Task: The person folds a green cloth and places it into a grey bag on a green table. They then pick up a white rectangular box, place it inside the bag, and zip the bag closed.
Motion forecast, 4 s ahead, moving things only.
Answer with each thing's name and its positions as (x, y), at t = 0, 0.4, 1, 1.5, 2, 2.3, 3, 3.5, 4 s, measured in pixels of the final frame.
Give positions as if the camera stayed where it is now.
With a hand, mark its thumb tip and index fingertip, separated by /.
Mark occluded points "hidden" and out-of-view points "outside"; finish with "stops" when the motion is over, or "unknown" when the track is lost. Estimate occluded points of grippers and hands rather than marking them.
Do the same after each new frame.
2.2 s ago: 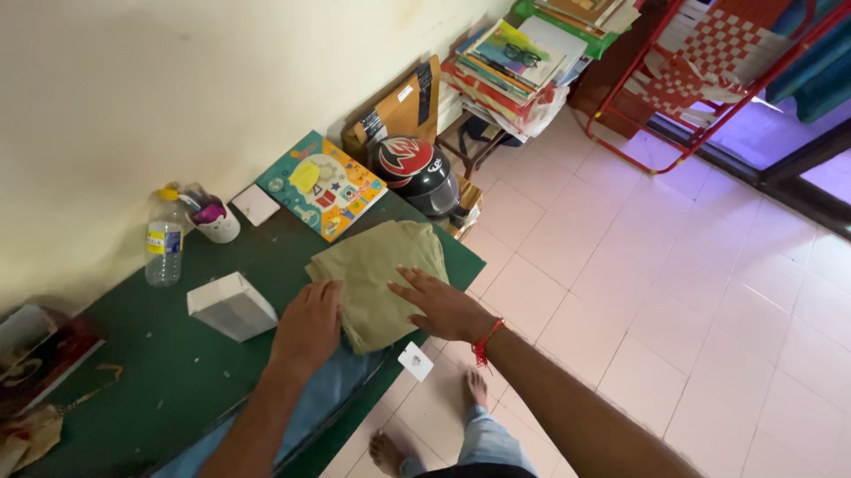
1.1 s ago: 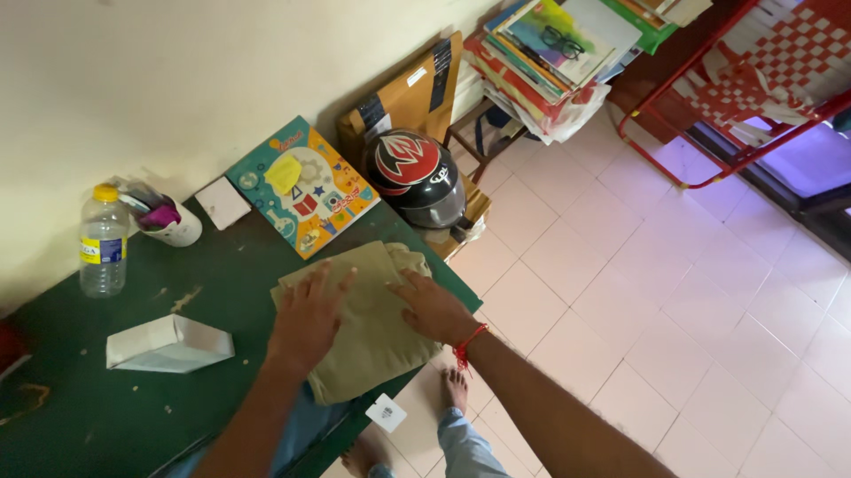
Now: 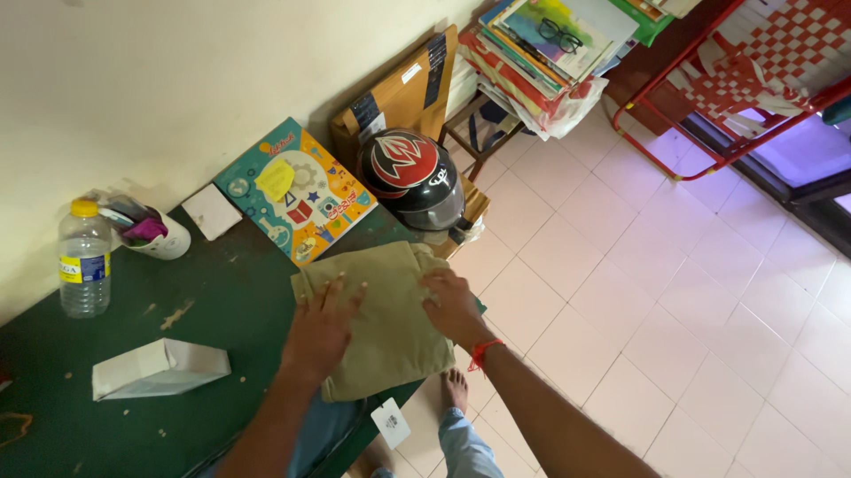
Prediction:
folded olive green cloth: (379, 319) (381, 317) (375, 322) (374, 323) (370, 324) (367, 321) (357, 354) (356, 364) (336, 389)
left hand: (347, 333)/(364, 284) (358, 346)/(381, 295) (353, 352)/(375, 303) (347, 356)/(361, 304) (343, 356)/(360, 306) (341, 342)/(343, 303) (338, 316)/(309, 266) (326, 333)/(297, 300) (304, 348)/(282, 313)
right hand: (426, 304)/(422, 283) (414, 313)/(454, 272) (408, 308)/(422, 309) (405, 309)/(407, 312) (397, 309)/(395, 310) (393, 313)/(395, 304) (389, 341)/(385, 327) (389, 364)/(380, 335) (362, 378)/(365, 341)

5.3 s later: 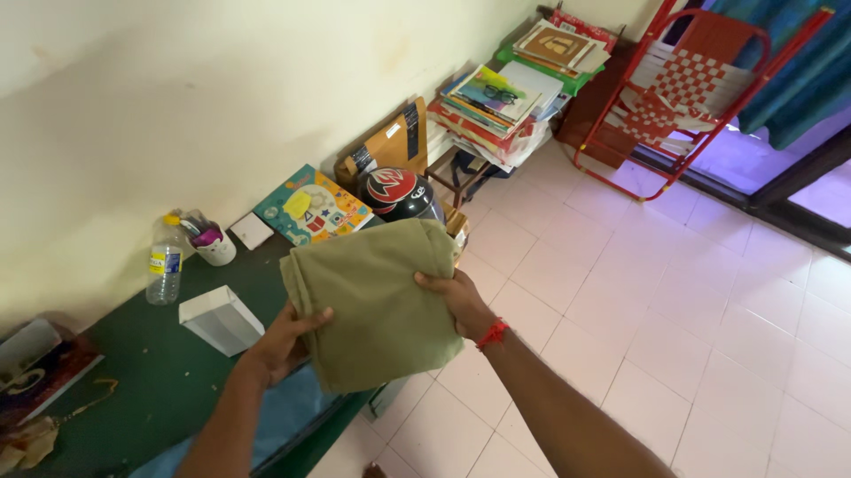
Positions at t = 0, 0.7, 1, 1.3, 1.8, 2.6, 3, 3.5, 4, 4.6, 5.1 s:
folded olive green cloth: (375, 304) (390, 333) (379, 357) (351, 374) (292, 414) outside outside outside outside outside outside
left hand: (328, 311)/(323, 292) (342, 337)/(334, 320) (326, 363)/(318, 340) (292, 382)/(287, 366) (226, 436)/(229, 410) outside outside outside outside outside outside
right hand: (419, 276)/(414, 269) (438, 298)/(431, 285) (423, 317)/(414, 304) (395, 351)/(385, 319) (344, 392)/(332, 345) (230, 471)/(232, 417) outside/(196, 442) outside/(160, 472) outside outside outside

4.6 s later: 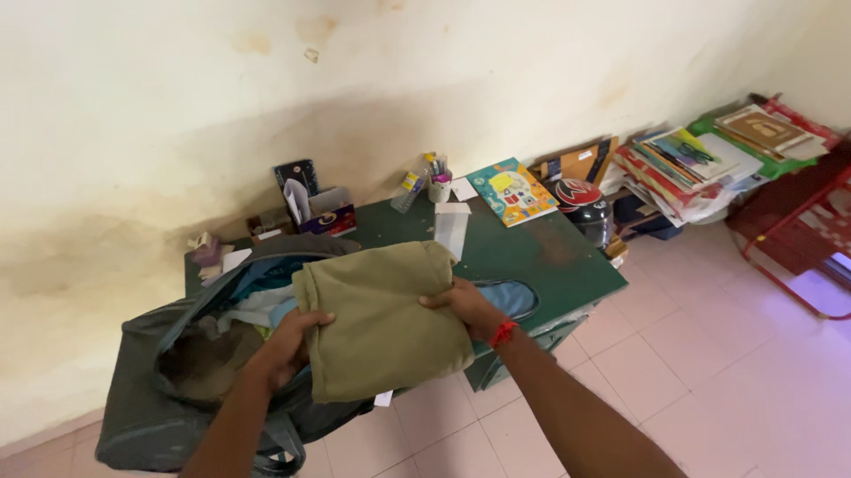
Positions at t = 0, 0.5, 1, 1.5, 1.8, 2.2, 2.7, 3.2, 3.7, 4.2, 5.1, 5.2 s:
folded olive green cloth: (384, 321) (372, 316) (352, 312) (325, 314) (309, 322) (313, 328) (322, 328) (290, 337) (273, 343) (273, 341) (262, 328) (261, 329)
left hand: (331, 315)/(333, 305) (302, 314)/(319, 311) (278, 318)/(294, 312) (250, 322)/(271, 318) (236, 332)/(256, 327) (248, 343)/(255, 339) (264, 351)/(271, 345) (236, 356)/(246, 362) (226, 364)/(215, 347) (275, 346)/(256, 305) (262, 384)/(263, 378) (255, 393)/(266, 386)
right hand: (423, 300)/(417, 282) (406, 282)/(394, 274) (385, 273)/(376, 273) (357, 278)/(349, 276) (341, 286)/(336, 279) (340, 295)/(337, 283) (342, 291)/(341, 284) (310, 306)/(305, 297) (291, 315)/(287, 306) (293, 326)/(290, 318) (291, 393)/(300, 375) (293, 397)/(296, 389)

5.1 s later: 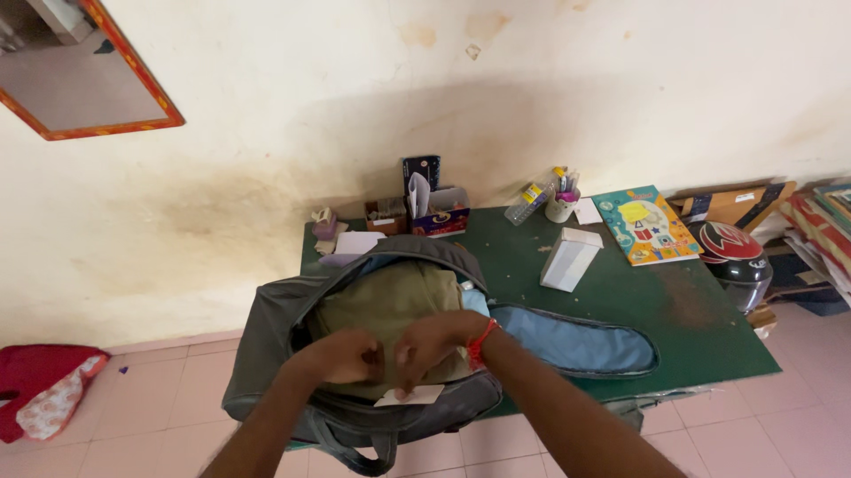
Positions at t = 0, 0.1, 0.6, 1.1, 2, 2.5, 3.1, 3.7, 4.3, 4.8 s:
folded olive green cloth: (386, 320) (385, 321) (389, 329) (390, 330) (381, 334) (378, 329) (357, 330) (364, 335) stops
left hand: (375, 373)/(376, 367) (368, 380)/(377, 376) (359, 403)/(382, 394) (363, 374)/(383, 345) (351, 336)/(342, 344) (338, 332)/(313, 331) (299, 331)/(279, 308) (363, 338)/(337, 300) (404, 326)/(341, 315) (369, 337)/(331, 324)
right hand: (407, 395)/(413, 377) (410, 401)/(408, 390) (423, 398)/(406, 400) (414, 378)/(393, 348) (408, 380)/(382, 330) (408, 375)/(383, 325) (384, 348)/(347, 342) (407, 312)/(393, 281) (400, 320)/(376, 300) (380, 304)/(362, 282)

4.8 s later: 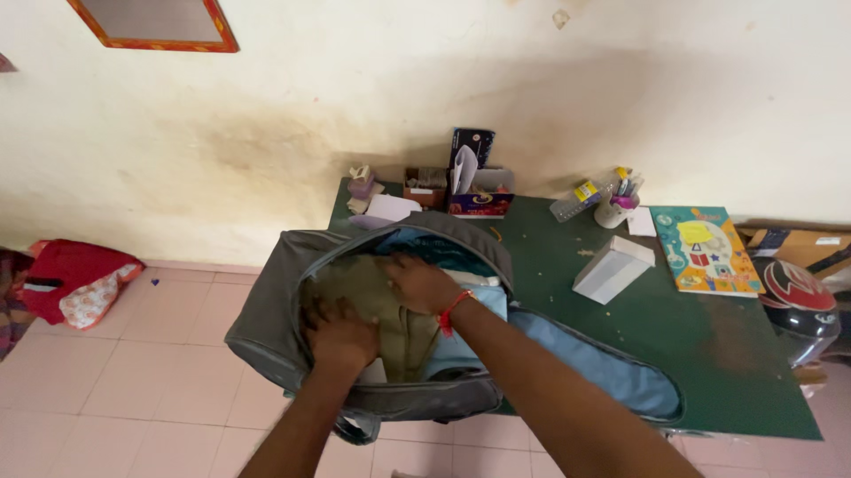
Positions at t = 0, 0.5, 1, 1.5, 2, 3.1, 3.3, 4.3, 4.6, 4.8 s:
folded olive green cloth: (370, 313) (369, 321) (370, 324) (365, 324) (365, 327) (366, 328) (367, 327) (371, 329) stops
left hand: (375, 318)/(339, 295) (380, 329)/(341, 303) (372, 331)/(330, 299) (370, 329)/(323, 296) (350, 338)/(322, 293) (365, 347)/(341, 310) (386, 364)/(351, 314) (387, 388)/(375, 297) (384, 379)/(367, 292) (369, 366)/(360, 291)
right hand: (393, 286)/(378, 260) (374, 285)/(364, 266) (353, 284)/(357, 264) (349, 276)/(354, 260) (353, 285)/(353, 266) (357, 325)/(335, 286) (375, 349)/(349, 301) (395, 348)/(383, 295) (397, 348)/(386, 298) (399, 348)/(375, 319)

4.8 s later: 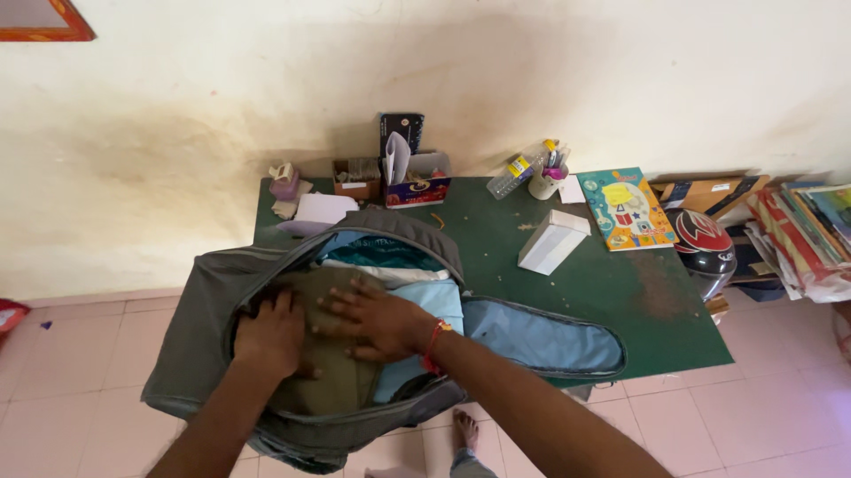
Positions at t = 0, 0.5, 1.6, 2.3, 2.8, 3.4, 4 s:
folded olive green cloth: (318, 340) (318, 342) (318, 341) (316, 339) (310, 338) (291, 333) (302, 337)
left hand: (318, 380)/(295, 299) (318, 393)/(296, 285) (291, 331)/(279, 314) (272, 311)/(265, 321) (250, 305)/(247, 309) (244, 310)/(236, 302) (330, 355)/(314, 306)
right hand: (348, 354)/(316, 327) (350, 374)/(322, 347) (355, 375)/(326, 347) (381, 349)/(373, 311) (364, 337)/(360, 298) (353, 344)/(358, 315) (358, 311)/(370, 307)

